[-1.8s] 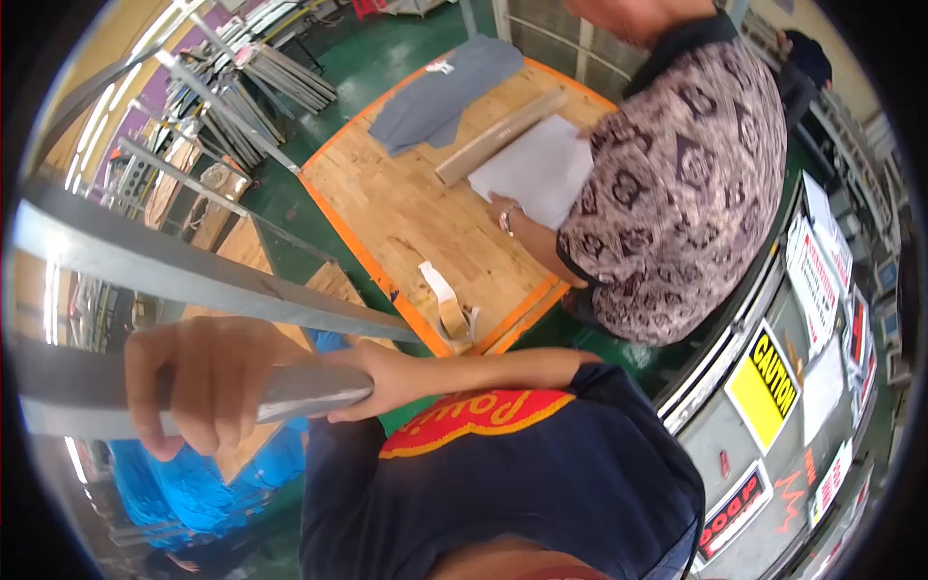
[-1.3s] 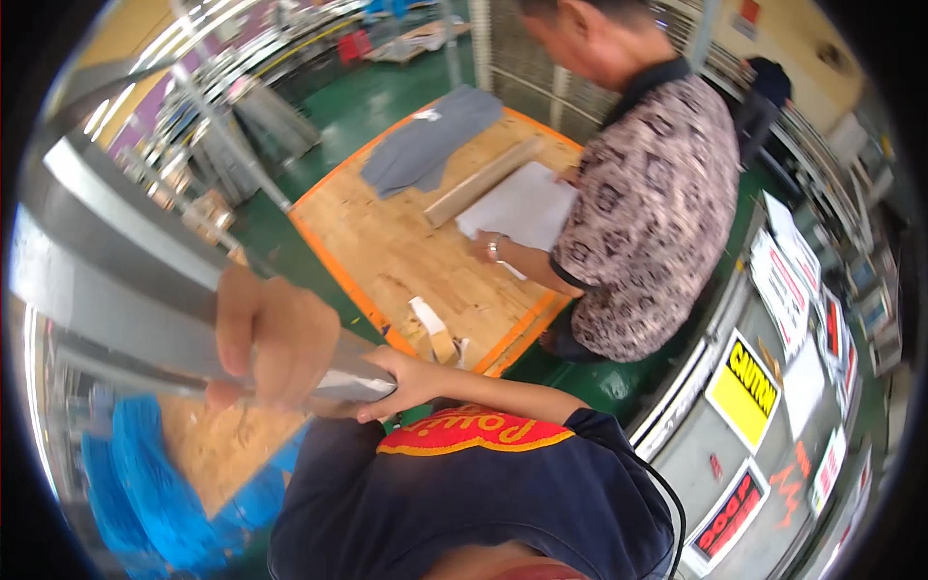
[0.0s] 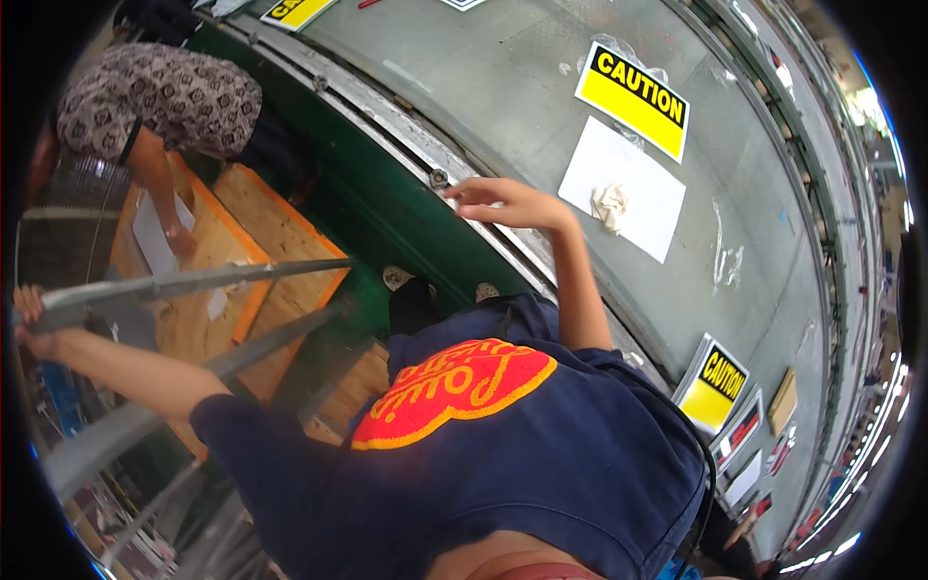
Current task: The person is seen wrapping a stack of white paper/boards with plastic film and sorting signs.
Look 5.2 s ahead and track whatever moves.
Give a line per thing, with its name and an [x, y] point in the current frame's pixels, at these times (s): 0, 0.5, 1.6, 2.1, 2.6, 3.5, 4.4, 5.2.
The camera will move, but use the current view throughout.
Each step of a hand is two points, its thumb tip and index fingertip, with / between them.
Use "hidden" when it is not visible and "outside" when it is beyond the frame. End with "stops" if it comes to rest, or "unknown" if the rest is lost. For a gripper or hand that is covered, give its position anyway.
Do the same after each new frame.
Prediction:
roll of clear plastic film: [147, 275] [147, 275] [147, 275] [147, 275] [147, 275] [159, 246] [158, 258] [154, 259]
right hand: [467, 211]/[454, 202] [666, 318]/[661, 348] [131, 274]/[124, 292] [139, 284]/[145, 294] [135, 309]/[144, 317] [174, 369]/[167, 363] [175, 373]/[168, 366] [179, 376]/[170, 369]

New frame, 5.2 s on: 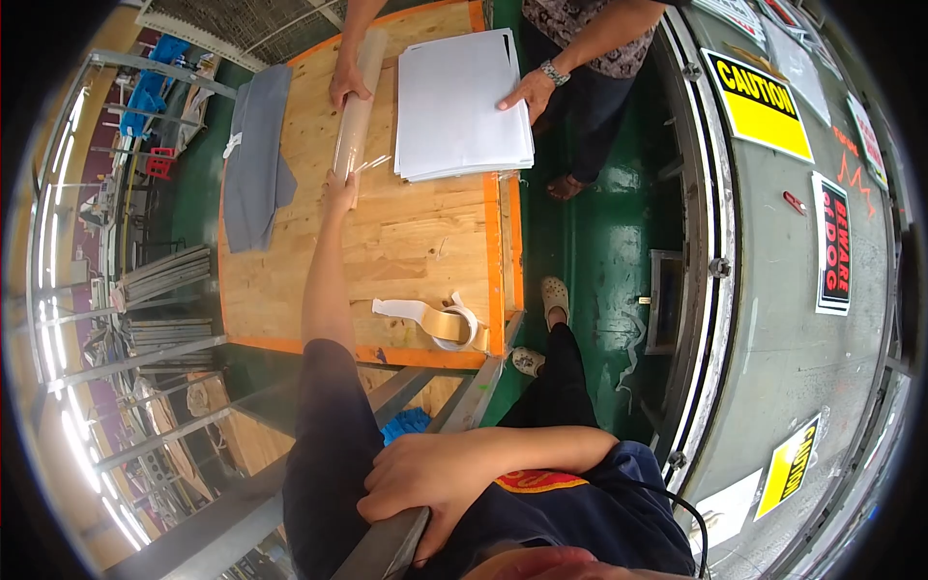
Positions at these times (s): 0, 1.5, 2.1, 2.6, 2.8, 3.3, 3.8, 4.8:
roll of clear plastic film: [357, 104] [425, 120] [504, 93] stops
left hand: [354, 172]/[328, 169] [404, 158]/[413, 146] [391, 316]/[397, 304] [481, 421]/[483, 415] [491, 410]/[487, 403] [499, 389]/[492, 383] [508, 373]/[500, 368] [546, 339]/[540, 335]
right hand: [426, 555]/[390, 512] [429, 560]/[390, 512] [412, 537]/[391, 492] [422, 554]/[380, 485] [423, 542]/[382, 481] [429, 535]/[395, 498] [452, 506]/[398, 494] [488, 196]/[483, 166]

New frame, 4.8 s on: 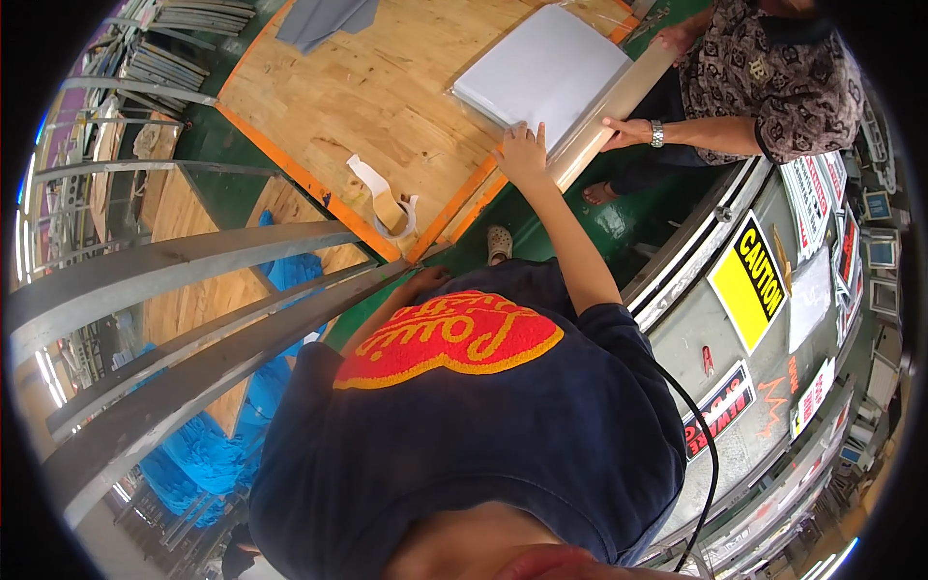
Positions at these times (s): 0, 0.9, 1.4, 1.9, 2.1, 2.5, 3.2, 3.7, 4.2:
stack of white boards: [542, 75] [542, 75] [542, 75] [553, 87] [561, 88] [553, 89] [559, 81] [565, 78] [563, 75]
left hand: [452, 280]/[451, 273] [488, 229]/[493, 236] [492, 104]/[500, 106] [562, 33]/[561, 26] [576, 21]/[575, 15] [482, 66]/[474, 64] [490, 71]/[481, 57] [495, 76]/[485, 64] [494, 91]/[491, 84]
right hand: [498, 152]/[514, 130] [504, 149]/[516, 134] [490, 182]/[490, 173] [517, 146]/[517, 150] [523, 141]/[518, 145] [519, 133]/[516, 139] [526, 128]/[520, 137] [534, 124]/[538, 134] [518, 125]/[543, 122]

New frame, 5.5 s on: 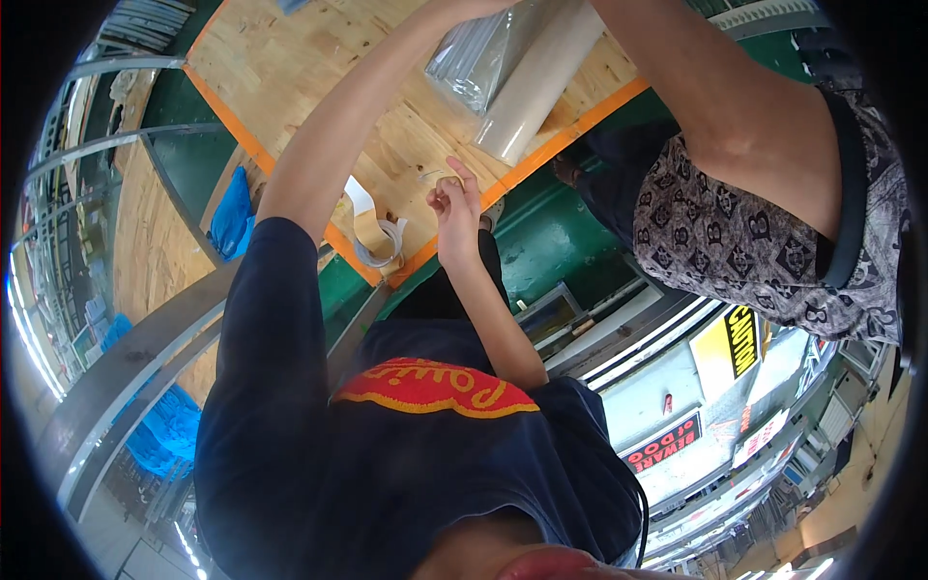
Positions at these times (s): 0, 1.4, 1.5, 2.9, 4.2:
roll of clear plastic film: [548, 75] [548, 75] [548, 75] [548, 75] [579, 21]
stack of white boards: [490, 51] [487, 21] [484, 19] outside outside
right hand: [446, 185]/[452, 163] [493, 100]/[452, 90] [492, 99]/[451, 88] [477, 79]/[446, 71] [515, 86]/[532, 69]

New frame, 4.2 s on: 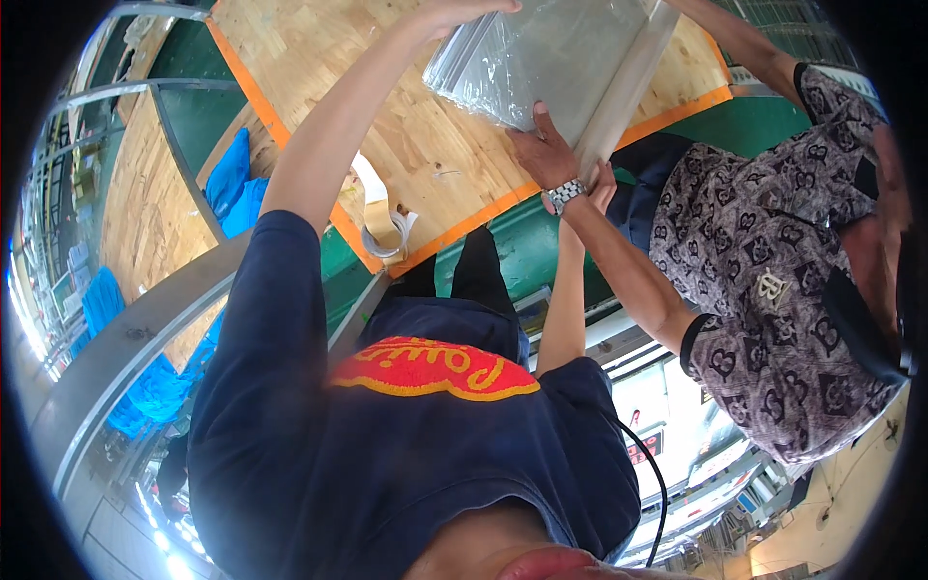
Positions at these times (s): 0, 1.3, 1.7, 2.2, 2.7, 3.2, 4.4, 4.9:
roll of clear plastic film: [626, 90] [527, 185] [575, 218] [582, 191] [589, 165] [595, 141] [586, 184] [571, 202]
stack of white boards: [544, 55] [600, 138] stops
left hand: [520, 7]/outside [534, 98]/[548, 94] [580, 134]/[592, 126] [593, 135]/[604, 123] [631, 27]/[629, 17] [560, 32]/[564, 31] [536, 30]/[542, 36] [515, 59]/[521, 59]
right hand: [545, 130]/[565, 117] [513, 174]/[485, 183] [560, 208]/[589, 206] [612, 242]/[633, 233] [654, 280]/[670, 282] [627, 292]/[635, 285] [597, 307]/[599, 299] [594, 322]/[595, 312]

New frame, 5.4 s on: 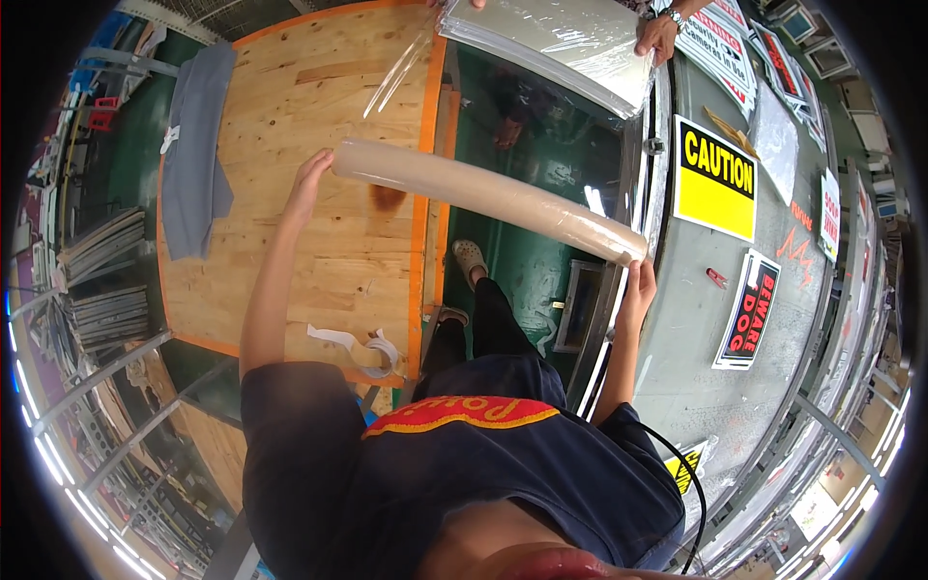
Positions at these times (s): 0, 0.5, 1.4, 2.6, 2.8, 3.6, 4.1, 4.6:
roll of clear plastic film: [496, 194] [492, 226] [507, 212] [513, 163] [516, 158] [509, 188] [508, 208] [452, 231]
left hand: [329, 156]/[337, 163] [333, 188]/[342, 194] [346, 177]/[352, 177] [354, 108]/[363, 120] [356, 102]/[366, 116] [356, 133]/[364, 145] [354, 162]/[360, 174] [287, 213]/[299, 221]
right hand: [638, 262]/[630, 254] [631, 275]/[620, 271] [640, 261]/[634, 251] [661, 211]/[648, 208] [661, 205]/[647, 203] [650, 229]/[637, 227] [654, 237]/[640, 236] [616, 231]/[601, 232]

